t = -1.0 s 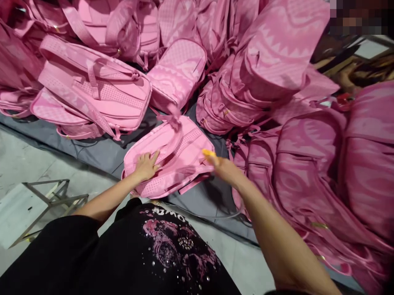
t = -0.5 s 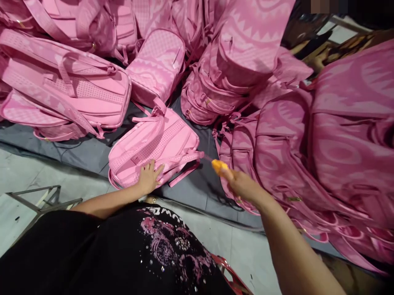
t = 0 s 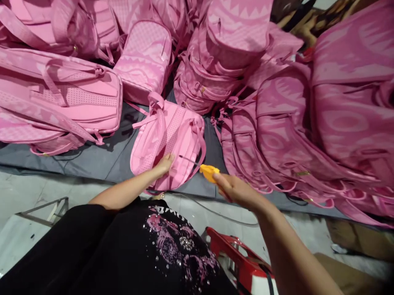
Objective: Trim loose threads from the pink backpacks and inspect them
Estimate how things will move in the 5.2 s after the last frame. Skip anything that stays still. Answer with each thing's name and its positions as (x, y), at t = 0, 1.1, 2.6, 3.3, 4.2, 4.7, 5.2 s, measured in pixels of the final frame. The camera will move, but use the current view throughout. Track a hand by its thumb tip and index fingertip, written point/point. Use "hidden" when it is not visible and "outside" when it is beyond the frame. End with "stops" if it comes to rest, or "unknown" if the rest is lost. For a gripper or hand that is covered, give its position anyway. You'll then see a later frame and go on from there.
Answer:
yellow air blow gun: (209, 172) (183, 191) (165, 209) (185, 218) hidden hidden (199, 157)
pink shark-print backpack: (167, 145) (170, 143) (170, 139) (203, 134) (177, 149) (168, 144) (160, 131)
left hand: (173, 153)/(174, 152) (146, 150)/(149, 155) (153, 170)/(157, 158) (177, 150)/(167, 121) (174, 148)/(178, 149) (171, 152)/(176, 156) (161, 131)/(158, 135)
right hand: (215, 168)/(217, 183) (178, 193)/(183, 194) (164, 209)/(163, 215) (182, 226)/(183, 209) unknown

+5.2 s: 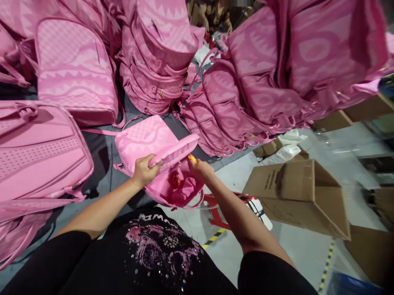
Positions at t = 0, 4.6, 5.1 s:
yellow air blow gun: (192, 160) (198, 119) (203, 149)
pink shark-print backpack: (159, 160) outside outside
pink shark-print backpack: (76, 74) (95, 77) (147, 162)
left hand: (161, 160)/(158, 164) (93, 86)/(88, 85) (124, 117)/(116, 128)
right hand: (191, 163)/(192, 169) (191, 119)/(190, 122) unknown

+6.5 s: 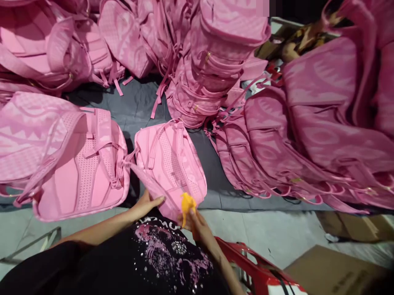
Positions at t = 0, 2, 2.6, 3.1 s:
yellow air blow gun: (187, 205) (223, 169) (242, 169) (203, 212)
pink shark-print backpack: (169, 168) (174, 160) stops
left hand: (162, 194)/(157, 186) (196, 195)/(192, 184) (199, 194)/(193, 180) (146, 171)/(151, 174)
right hand: (192, 206)/(184, 209) (224, 165)/(228, 170) (239, 178)/(238, 178) (204, 218)/(207, 220)

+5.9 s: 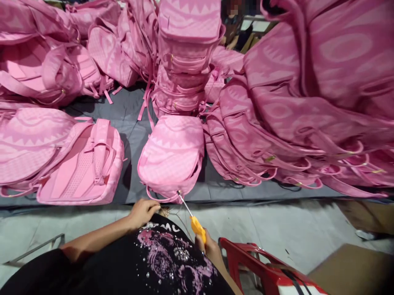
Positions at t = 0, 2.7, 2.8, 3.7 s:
yellow air blow gun: (198, 228) (194, 160) (177, 186) (177, 170)
pink shark-print backpack: (172, 156) (157, 138) (157, 140) (161, 135)
left hand: (161, 202)/(163, 191) (144, 124)/(143, 136) (145, 125)/(144, 137) (150, 124)/(148, 135)
right hand: (197, 230)/(191, 229) (185, 158)/(189, 163) (180, 175)/(187, 186) (177, 165)/(171, 174)

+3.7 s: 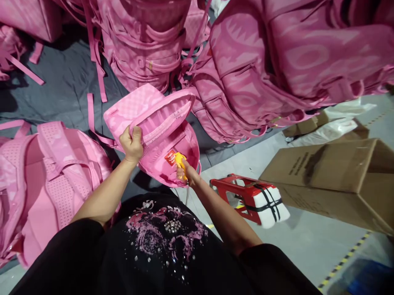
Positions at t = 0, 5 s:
yellow air blow gun: (180, 161) (92, 163)
pink shark-print backpack: (154, 134) (181, 140)
pink shark-print backpack: (55, 184) (88, 154)
left hand: (137, 129)/(136, 140) (59, 180)/(67, 170)
right hand: (178, 156)/(175, 168) (83, 154)/(99, 169)

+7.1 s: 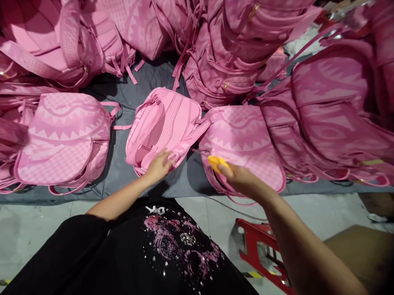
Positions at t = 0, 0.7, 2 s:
yellow air blow gun: (218, 165) (167, 171) (162, 191)
left hand: (172, 160)/(172, 151) (138, 135)/(140, 140) (140, 136)/(152, 143)
right hand: (216, 163)/(212, 165) (166, 174)/(168, 174) (160, 194)/(164, 196)

